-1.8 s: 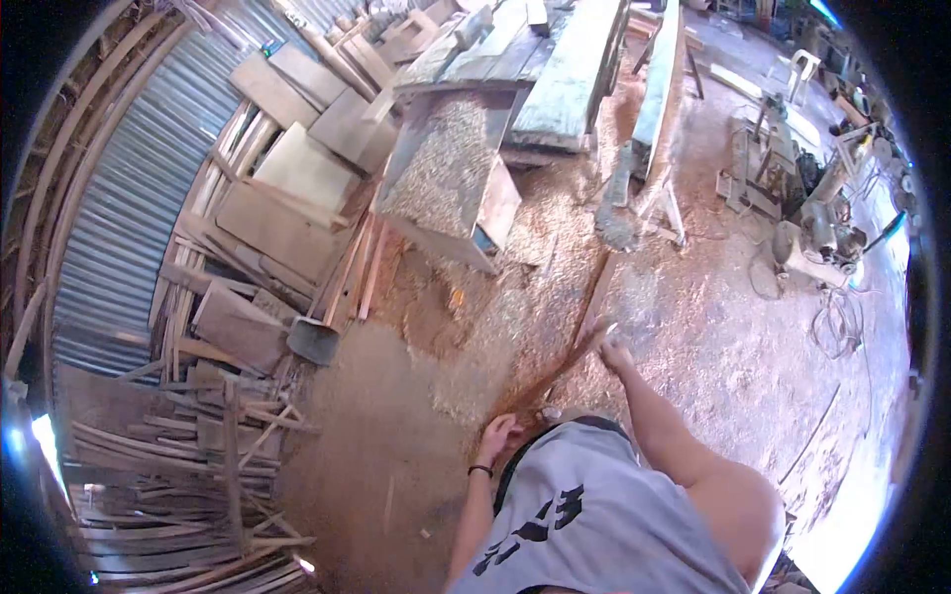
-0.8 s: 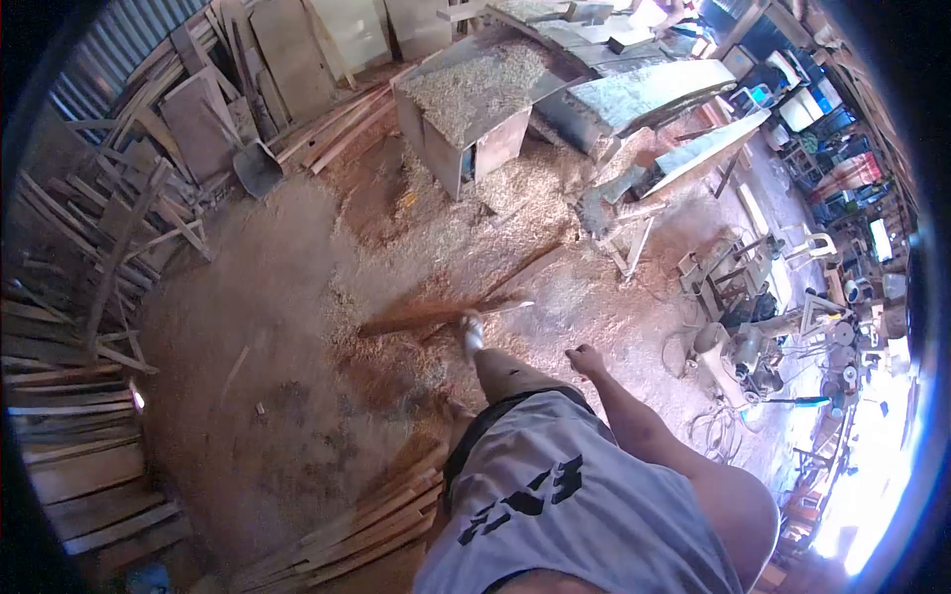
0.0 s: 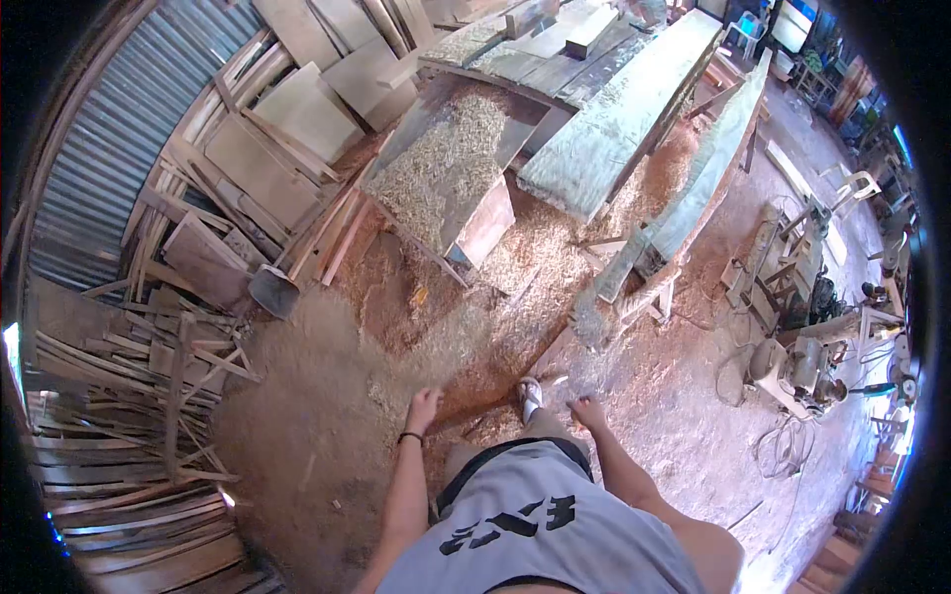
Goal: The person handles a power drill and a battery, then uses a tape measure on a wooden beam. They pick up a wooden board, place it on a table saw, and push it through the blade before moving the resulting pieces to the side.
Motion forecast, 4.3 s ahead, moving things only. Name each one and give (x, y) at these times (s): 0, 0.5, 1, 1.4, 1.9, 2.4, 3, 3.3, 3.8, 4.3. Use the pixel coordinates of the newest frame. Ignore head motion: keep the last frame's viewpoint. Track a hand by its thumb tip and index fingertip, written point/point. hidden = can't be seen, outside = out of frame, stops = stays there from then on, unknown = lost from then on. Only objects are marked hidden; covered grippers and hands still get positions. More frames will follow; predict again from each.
left hand: (436, 390)/(441, 397) (413, 434)/(418, 439) (380, 379)/(385, 384) (330, 292)/(334, 295) (352, 238)/(355, 242) (335, 214)/(337, 219) (318, 235)/(319, 239) (318, 240)/(319, 246) (343, 205)/(345, 210) (340, 224)/(341, 229)
right hand: (566, 403)/(576, 401) (569, 178)/(589, 162) (551, 180)/(581, 157) (551, 157)/(582, 144) (508, 172)/(527, 165) (404, 297)/(413, 309) (392, 275)/(401, 281) (405, 261)/(414, 265) (402, 257)/(410, 264) (409, 266)/(416, 274)

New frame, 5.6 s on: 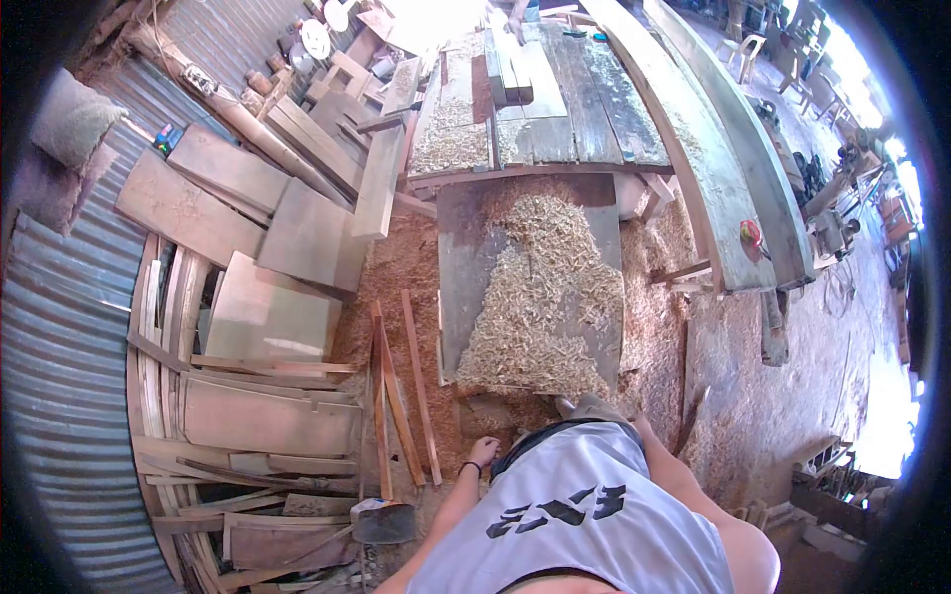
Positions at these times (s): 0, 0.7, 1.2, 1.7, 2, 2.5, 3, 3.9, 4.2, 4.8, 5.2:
long pale wood board: (520, 67) (520, 67) (520, 67) (520, 67) (520, 67) (520, 67) (520, 67) (527, 99) (528, 101) (531, 112) (531, 119)
left hand: (498, 439)/(501, 439) (503, 439)/(505, 439) (506, 442)/(508, 443) (506, 444)/(507, 443) (500, 445)/(503, 444) (493, 454)/(497, 453) (504, 451)/(505, 451) (510, 417)/(512, 415) (508, 348)/(510, 352) (531, 195)/(512, 205) (536, 203)/(535, 217)
right hand: (618, 424)/(624, 422) (620, 420)/(626, 422) (622, 422)/(626, 421) (619, 416)/(623, 415) (609, 407)/(613, 406) (584, 350)/(589, 360) (556, 199)/(560, 214) (536, 165)/(539, 167) (538, 168)/(544, 176) (541, 191)/(554, 190) (544, 207)/(554, 204)

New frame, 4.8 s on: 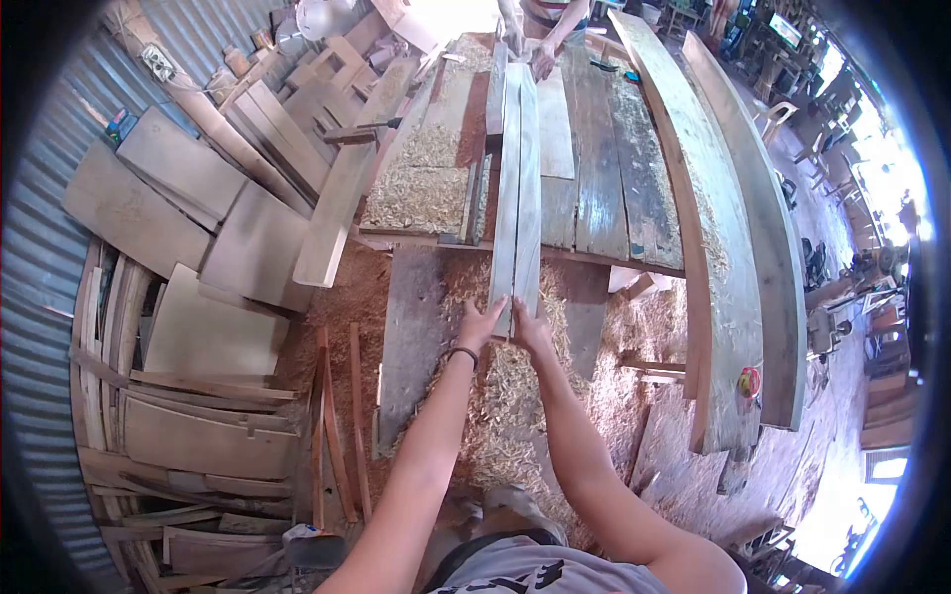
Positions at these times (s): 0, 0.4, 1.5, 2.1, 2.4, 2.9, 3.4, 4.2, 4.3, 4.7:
long pale wood piece: (508, 193) (499, 207) (496, 287) (472, 362) (476, 380) (497, 406) (506, 477) outside outside outside
long pale wood board: (529, 193) (526, 204) (527, 279) (562, 175) (587, 147) stops
left hand: (503, 301)/(477, 301) (506, 321)/(501, 329) (491, 449)/(487, 444) (434, 549)/(426, 539) (451, 553)/(437, 541) (458, 554)/(447, 546) (450, 576)/(420, 557) outside outside outside
right hand: (517, 302)/(535, 295) (516, 323)/(530, 313) (510, 421)/(528, 408) (561, 274)/(578, 279) (542, 314)/(570, 308) (505, 324)/(537, 310) (510, 420)/(469, 424) (567, 566)/(544, 556) (581, 583)/(557, 574) (723, 589)/(721, 585)

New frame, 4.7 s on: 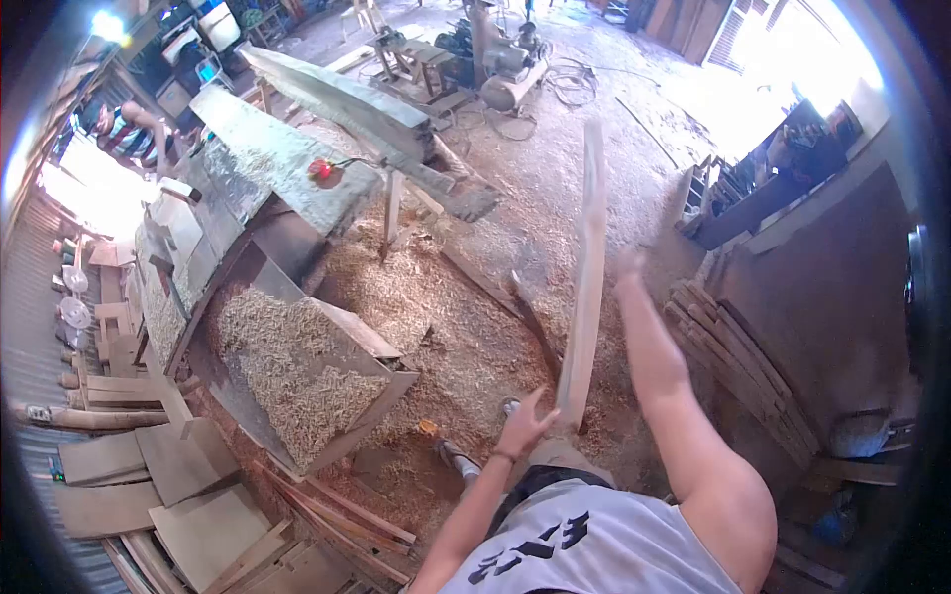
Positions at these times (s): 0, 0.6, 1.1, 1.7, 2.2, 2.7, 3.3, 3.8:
long pale wood piece: (587, 282) (584, 231) stops
left hand: (556, 414)/(543, 392) (459, 475)/(458, 477) (433, 529)/(431, 525) (409, 554)/(415, 552) (342, 513)/(347, 512) (348, 512)/(352, 510) (341, 516)/(346, 515) (328, 508)/(332, 507)
right hand: (617, 246)/(612, 247) (611, 466)/(616, 468) (542, 360)/(545, 363) (421, 439)/(429, 431) (374, 403)/(386, 405) (351, 429)/(361, 428) (347, 420)/(358, 418) (327, 410)/(337, 412)

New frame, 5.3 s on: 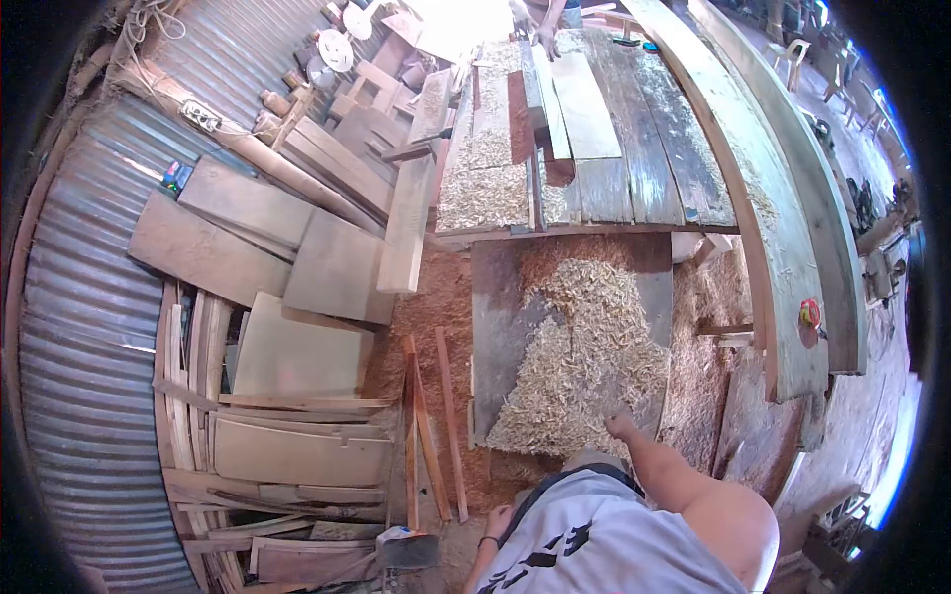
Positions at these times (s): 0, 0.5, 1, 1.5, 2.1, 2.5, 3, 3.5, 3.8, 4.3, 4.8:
long pale wood board: (553, 107) (553, 107) (541, 120) (542, 128) (541, 133) (542, 146) (544, 157) (546, 178) (546, 196) (549, 220) (554, 259)
right hand: (604, 415)/(611, 422) (608, 265)/(615, 260) (557, 175)/(586, 168) (552, 191)/(578, 184) (555, 215)/(576, 198) (557, 233)/(579, 212) (560, 250)/(577, 231) (562, 281)/(578, 261) (561, 298)/(583, 274) (562, 319)/(584, 297) (565, 348)/(589, 321)

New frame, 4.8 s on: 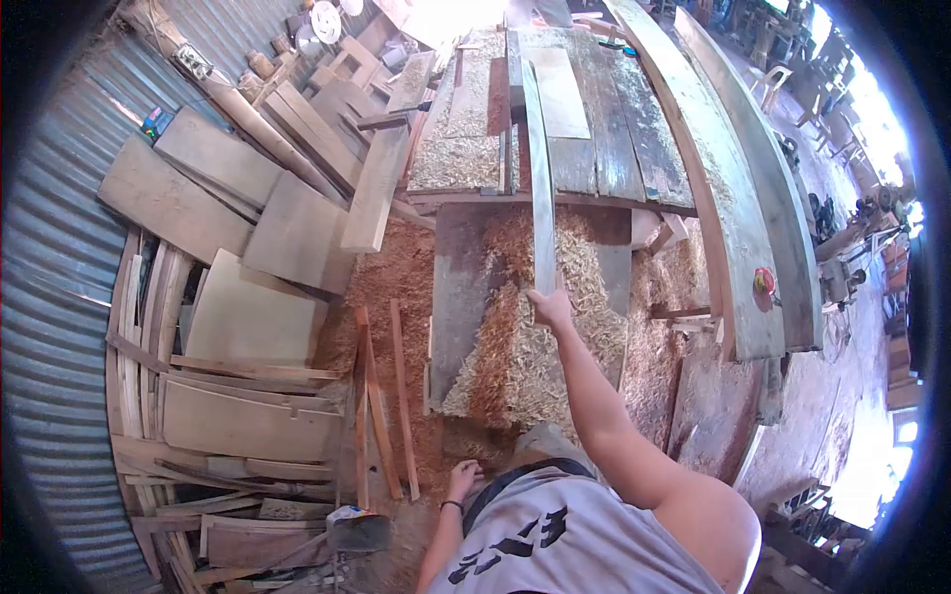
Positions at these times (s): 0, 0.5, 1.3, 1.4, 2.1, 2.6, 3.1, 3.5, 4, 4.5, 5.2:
long pale wood board: (539, 175) (537, 308) (492, 474) (480, 480) (582, 512) (663, 514) (690, 554) (787, 554) (740, 450) stops
thin wood strip: hidden hidden (572, 490) (567, 507) (589, 518) (387, 393) stops
left hand: (476, 463)/(477, 460) (510, 460)/(515, 456) (472, 525)/(521, 549) (470, 528)/(520, 555) (574, 537)/(596, 535) (622, 531)/(614, 533) (581, 505)/(573, 504) (590, 523)/(584, 520) (522, 520)/(520, 519) (456, 524)/(457, 524) (438, 518)/(439, 521)
right hand: (532, 296)/(555, 274) (510, 469)/(545, 440) (589, 571)/(592, 565) (581, 575)/(585, 567) (606, 475)/(574, 477) (665, 552)/(656, 553) outside (790, 593)/(794, 590) (695, 546)/(696, 541) (566, 549)/(565, 539) (472, 563)/(470, 553)

